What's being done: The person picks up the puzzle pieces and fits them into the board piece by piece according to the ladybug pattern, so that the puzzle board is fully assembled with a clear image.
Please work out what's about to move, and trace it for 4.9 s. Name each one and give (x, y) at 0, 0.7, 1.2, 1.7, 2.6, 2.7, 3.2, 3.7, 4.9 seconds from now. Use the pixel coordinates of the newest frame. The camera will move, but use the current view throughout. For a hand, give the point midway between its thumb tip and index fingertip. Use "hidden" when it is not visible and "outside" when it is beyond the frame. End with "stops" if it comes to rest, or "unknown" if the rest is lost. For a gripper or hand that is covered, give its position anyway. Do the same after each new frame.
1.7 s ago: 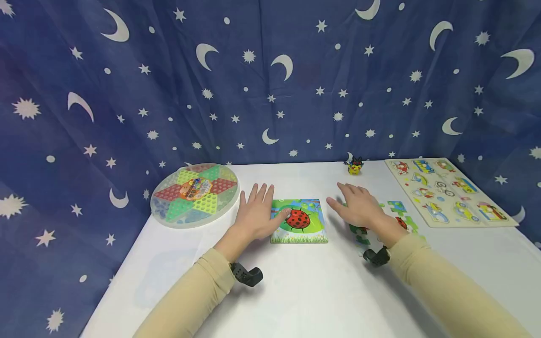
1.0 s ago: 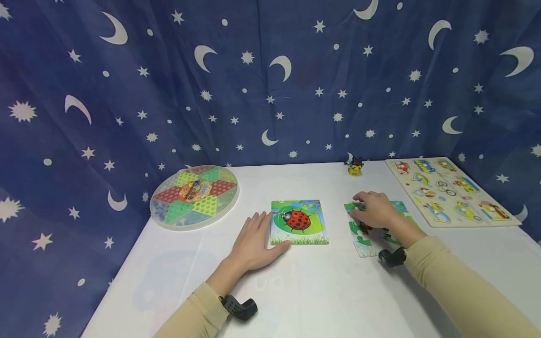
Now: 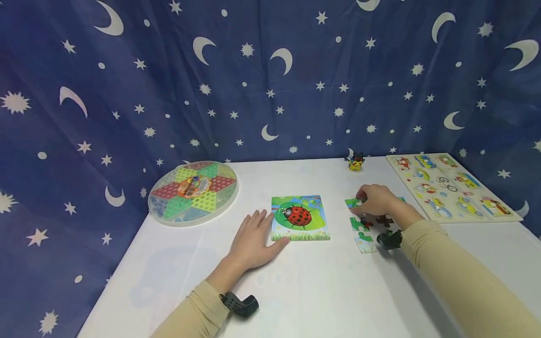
green corner puzzle piece: (353, 204) (342, 199) (337, 200) (319, 202) (302, 201) (299, 202) (289, 202) (284, 202) (281, 202)
right hand: (354, 205) (345, 199) (336, 199) (320, 199) (304, 201) (302, 201) (296, 202) (290, 202) (286, 204)

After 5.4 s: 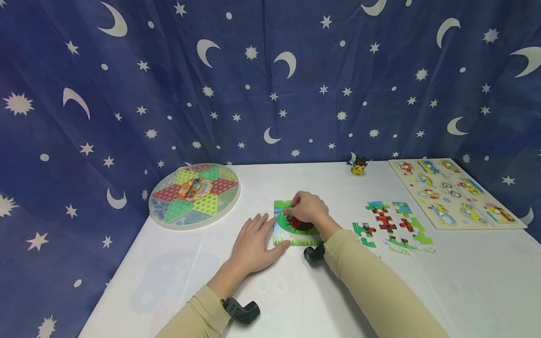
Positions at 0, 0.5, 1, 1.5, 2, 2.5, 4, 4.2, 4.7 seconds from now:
right hand: (289, 209) (290, 204) (310, 201) (328, 201) (346, 201) (358, 199) (376, 207) stops

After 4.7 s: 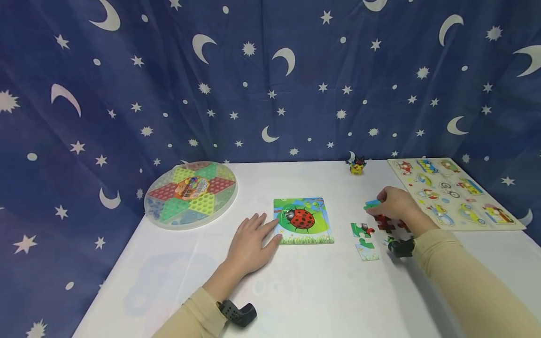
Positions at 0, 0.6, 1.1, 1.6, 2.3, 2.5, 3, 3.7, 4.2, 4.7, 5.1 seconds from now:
blue edge puzzle piece: (373, 204) (371, 200) (364, 196) (324, 201) (315, 203) (310, 203) (307, 203) (301, 203) stops
right hand: (372, 206) (369, 199) (363, 194) (325, 200) (315, 202) (313, 202) (309, 202) (302, 202) stops

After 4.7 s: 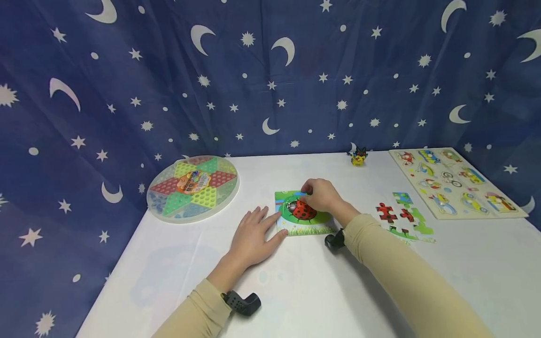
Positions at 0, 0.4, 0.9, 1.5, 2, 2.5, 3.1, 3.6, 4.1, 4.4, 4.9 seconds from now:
right hand: (301, 196) (300, 197) (301, 198) (307, 198) (326, 194) (342, 193) (360, 195) (374, 197) (386, 198) (393, 198) (404, 201)

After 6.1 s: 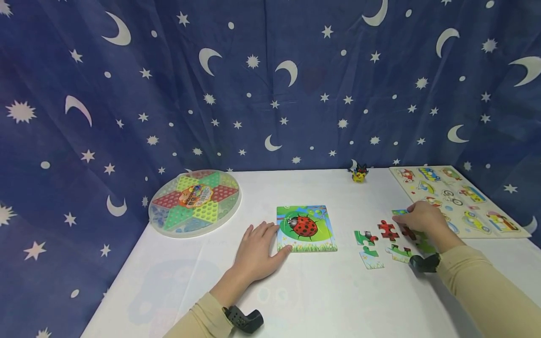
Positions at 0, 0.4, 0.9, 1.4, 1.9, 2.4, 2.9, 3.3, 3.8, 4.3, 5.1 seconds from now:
blue and green corner puzzle piece: (401, 213) (400, 212) (392, 209) (374, 206) (363, 206) (350, 207) (334, 208) (325, 212) (321, 213) (318, 212) (316, 211)
right hand: (404, 218) (403, 214) (393, 207) (375, 203) (362, 202) (349, 203) (334, 206) (326, 211) (320, 212) (316, 211) (313, 214)

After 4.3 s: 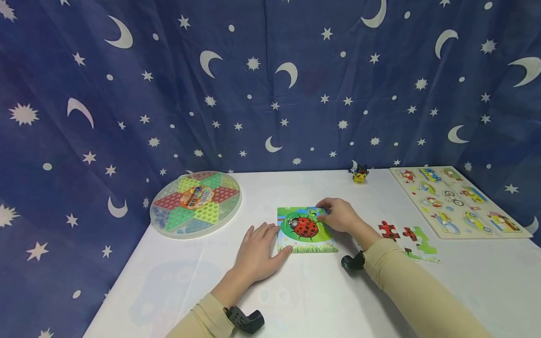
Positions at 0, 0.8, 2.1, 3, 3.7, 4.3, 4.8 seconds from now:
right hand: (316, 212) (314, 214) (325, 210) (344, 216) (358, 221) (360, 229) (364, 239)

